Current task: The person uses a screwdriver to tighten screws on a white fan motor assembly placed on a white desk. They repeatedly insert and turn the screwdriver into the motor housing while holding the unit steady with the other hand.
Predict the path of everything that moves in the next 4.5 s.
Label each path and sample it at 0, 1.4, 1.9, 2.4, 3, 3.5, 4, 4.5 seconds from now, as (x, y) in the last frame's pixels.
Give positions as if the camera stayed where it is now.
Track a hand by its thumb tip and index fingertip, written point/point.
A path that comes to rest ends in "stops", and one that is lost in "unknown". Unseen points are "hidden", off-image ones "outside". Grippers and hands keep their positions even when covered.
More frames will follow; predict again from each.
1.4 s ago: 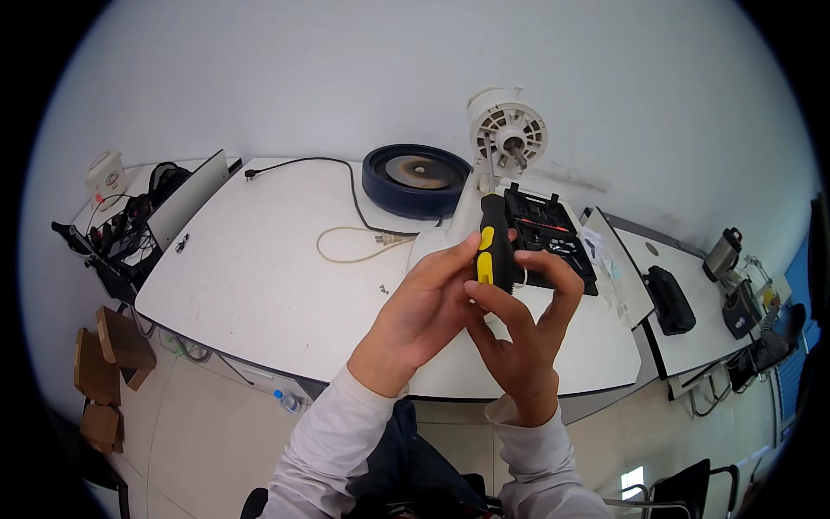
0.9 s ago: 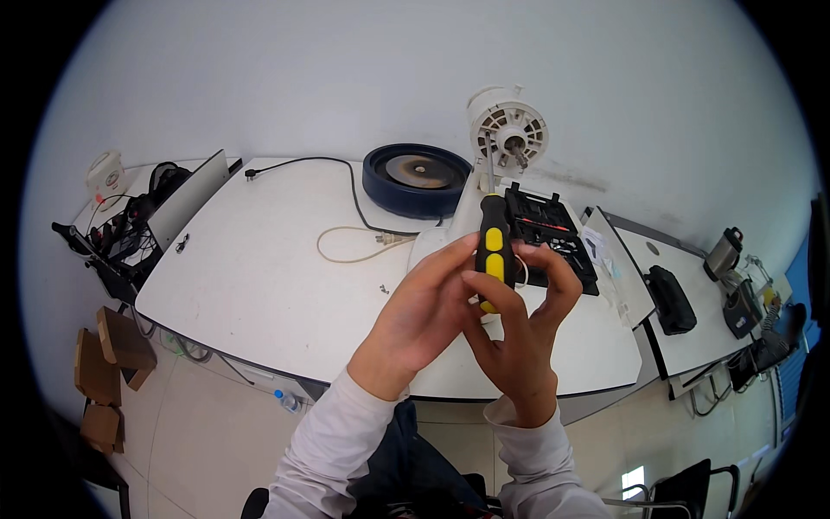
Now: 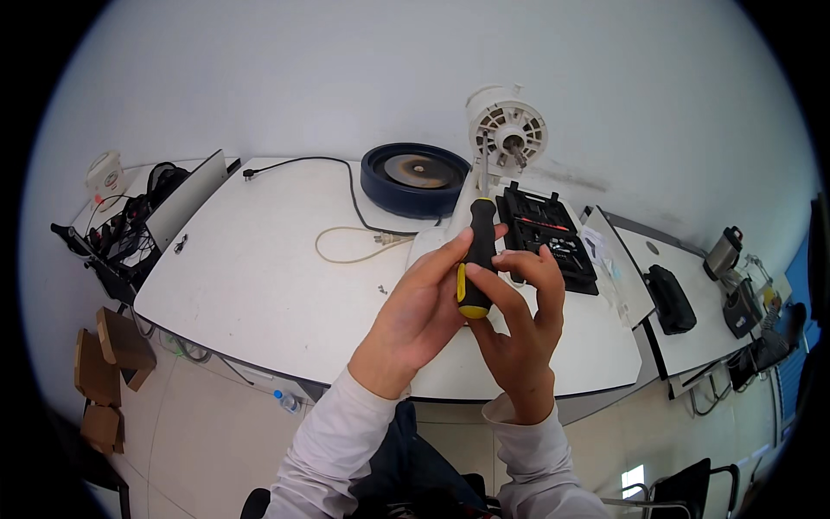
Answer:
black and yellow screwdriver: (481, 230) (480, 231) (482, 233) (481, 232) (485, 234) (558, 297) (632, 371) (623, 370)
left hand: (460, 229)/(496, 227) (450, 235)/(481, 228) (459, 236)/(484, 219) (463, 228)/(500, 220) (468, 229)/(506, 222) (462, 205)/(460, 192) (482, 135)/(476, 133) (474, 137)/(466, 137)
right hand: (470, 301)/(472, 273) (473, 301)/(460, 272) (462, 302)/(460, 275) (463, 302)/(455, 279) (468, 307)/(459, 287) (538, 383)/(601, 376) (623, 459)/(675, 432) (620, 440)/(669, 413)

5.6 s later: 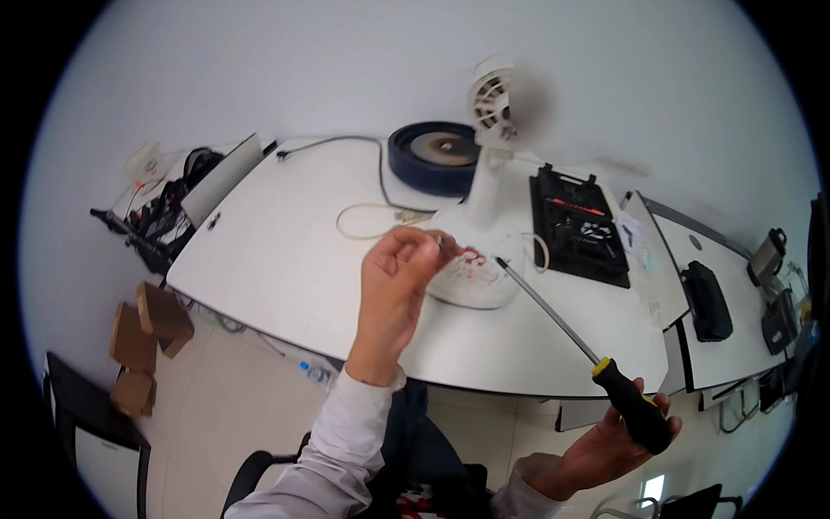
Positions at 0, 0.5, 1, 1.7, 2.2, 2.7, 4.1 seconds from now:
black and yellow screwdriver: (613, 381) (561, 402) (547, 403) (548, 385) (545, 371) (455, 347) (607, 263)
small metal screw: (438, 240) (355, 325) (330, 332) (340, 317) (362, 307) (333, 259) (533, 139)
left hand: (425, 240)/(422, 239) (345, 337)/(346, 306) (318, 347)/(321, 325) (327, 326)/(334, 312) (348, 312)/(357, 302) (318, 260)/(337, 246) (523, 161)/(484, 114)
right hand: (639, 455)/(672, 417) (609, 455)/(640, 403) (597, 454)/(628, 403) (596, 433)/(623, 383) (599, 398)/(606, 357) (493, 377)/(500, 351) (600, 321)/(650, 312)

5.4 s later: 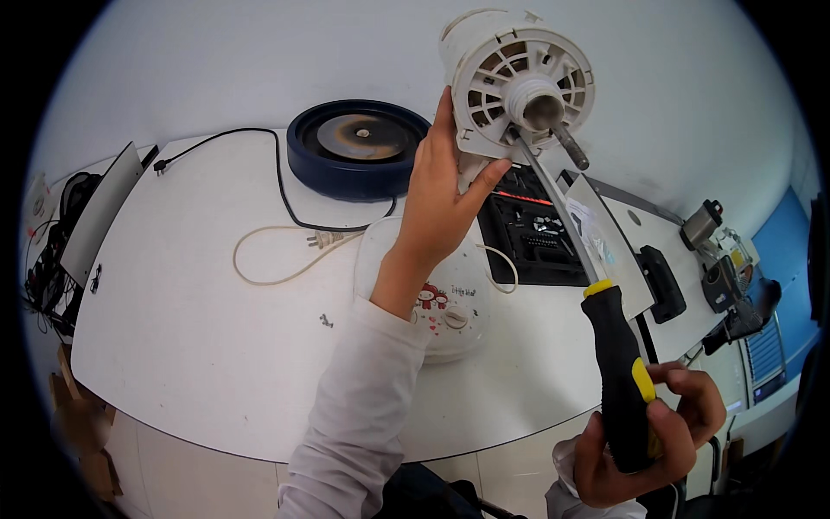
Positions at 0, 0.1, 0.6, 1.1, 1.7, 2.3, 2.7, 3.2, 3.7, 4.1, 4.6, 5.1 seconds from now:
black and yellow screwdriver: (607, 317) (612, 313) (636, 293) (647, 280) (628, 299) (641, 286) (643, 286) (641, 286) (625, 288) (568, 308) (599, 312) (649, 292)
small metal screw: (512, 131) (513, 130) (515, 130) (521, 129) (521, 131) (526, 133) (527, 132) (526, 132) (519, 131) (520, 127) (519, 134) (534, 129)
right hand: (604, 415)/(669, 395) (612, 417)/(685, 387) (648, 390)/(698, 347) (658, 377)/(702, 327) (623, 385)/(677, 341) (641, 366)/(684, 330) (657, 369)/(689, 335) (646, 367)/(685, 325) (630, 368)/(663, 333) (602, 366)/(567, 353) (615, 377)/(602, 360) (650, 352)/(674, 308)

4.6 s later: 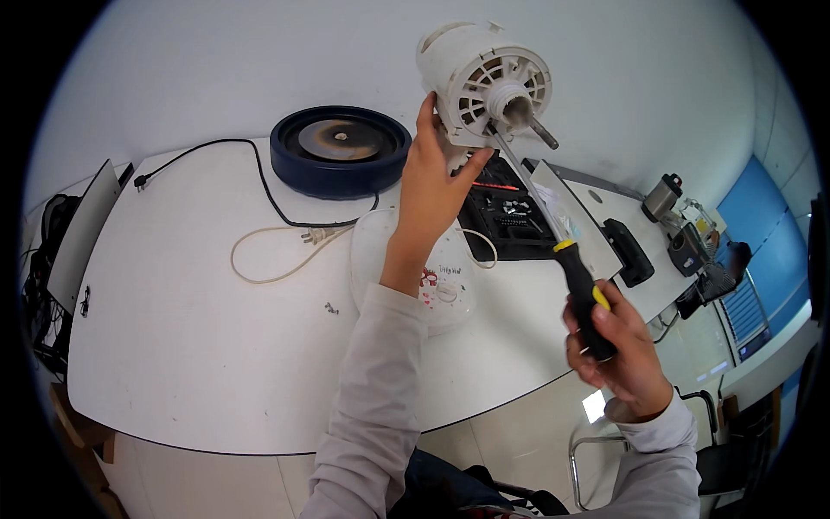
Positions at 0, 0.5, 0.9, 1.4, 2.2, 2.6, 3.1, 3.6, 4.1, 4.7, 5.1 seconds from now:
black and yellow screwdriver: (571, 259) (609, 241) (599, 240) (599, 242) (583, 252) (574, 255) (551, 259) (535, 347) (508, 363) (478, 370) (476, 373)
left hand: (490, 151)/(430, 98) (493, 151)/(433, 98) (494, 154)/(434, 100) (494, 155)/(434, 99) (495, 154)/(431, 102) (494, 153)/(430, 103) (399, 198)/(377, 154) (332, 307)/(332, 294) (333, 297)/(333, 289) (358, 320)/(357, 303) (352, 325)/(349, 313)
right hand: (594, 307)/(580, 300) (619, 290)/(632, 249) (611, 290)/(623, 249) (610, 288)/(621, 246) (585, 305)/(610, 257) (599, 290)/(578, 271) (584, 318)/(546, 282) (557, 392)/(542, 348) (521, 403)/(522, 361) (497, 400)/(496, 363) (498, 401)/(494, 365)

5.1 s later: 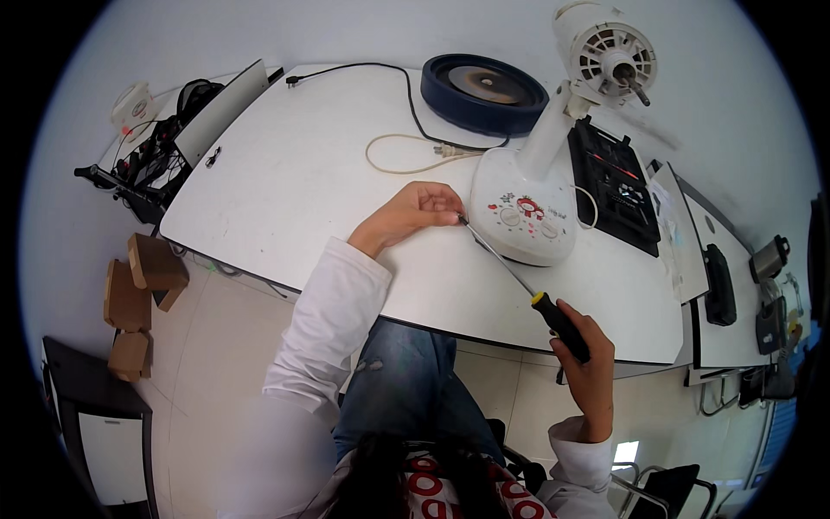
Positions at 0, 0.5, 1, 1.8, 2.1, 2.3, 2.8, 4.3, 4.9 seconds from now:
black and yellow screwdriver: (543, 305) (546, 307) (542, 307) (713, 245) (710, 219) (710, 222) (702, 227) (694, 194) (700, 193)
small metal screw: (462, 218) (456, 225) (457, 223) (647, 105) (640, 83) (635, 85) (630, 87) (645, 79) (653, 78)
left hand: (455, 220)/(457, 211) (450, 231)/(447, 222) (449, 223)/(446, 216) (520, 144)/(487, 102) (605, 103)/(529, 40) (611, 107)/(544, 44) (607, 109)/(540, 45) unknown
right hand: (551, 343)/(561, 301) (558, 343)/(572, 313) (551, 346)/(572, 320) (709, 294)/(742, 286) (706, 264)/(738, 252) (707, 268)/(740, 255) (697, 271)/(733, 258) (708, 283)/(720, 250) (700, 266)/(723, 238)

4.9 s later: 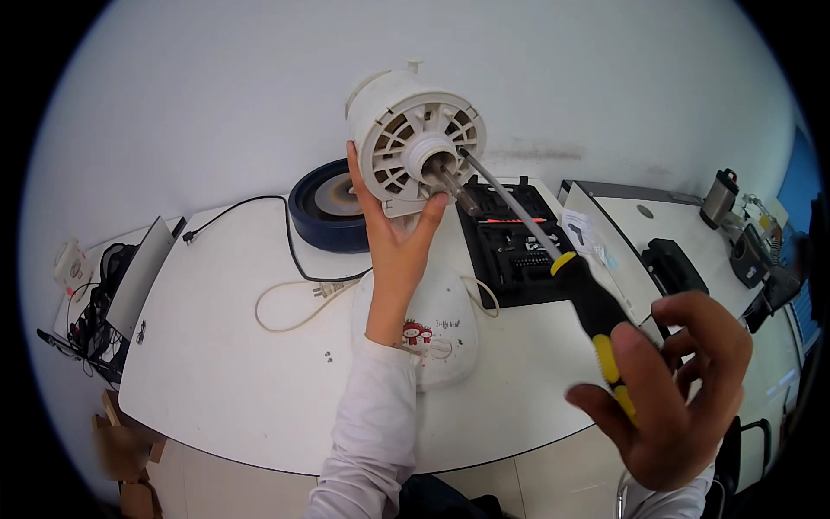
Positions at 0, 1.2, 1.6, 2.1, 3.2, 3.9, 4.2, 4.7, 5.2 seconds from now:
black and yellow screwdriver: (577, 283) (586, 267) (583, 263) (580, 256) (584, 253) (576, 265) (583, 266) (582, 259) (566, 277)
right hand: (599, 378)/(624, 339) (628, 363)/(638, 296) (621, 357)/(630, 314) (614, 346)/(629, 302) (619, 306)/(649, 274) (592, 311)/(597, 292) (594, 321)/(601, 289) (588, 301)/(588, 294) (600, 292)/(557, 304)

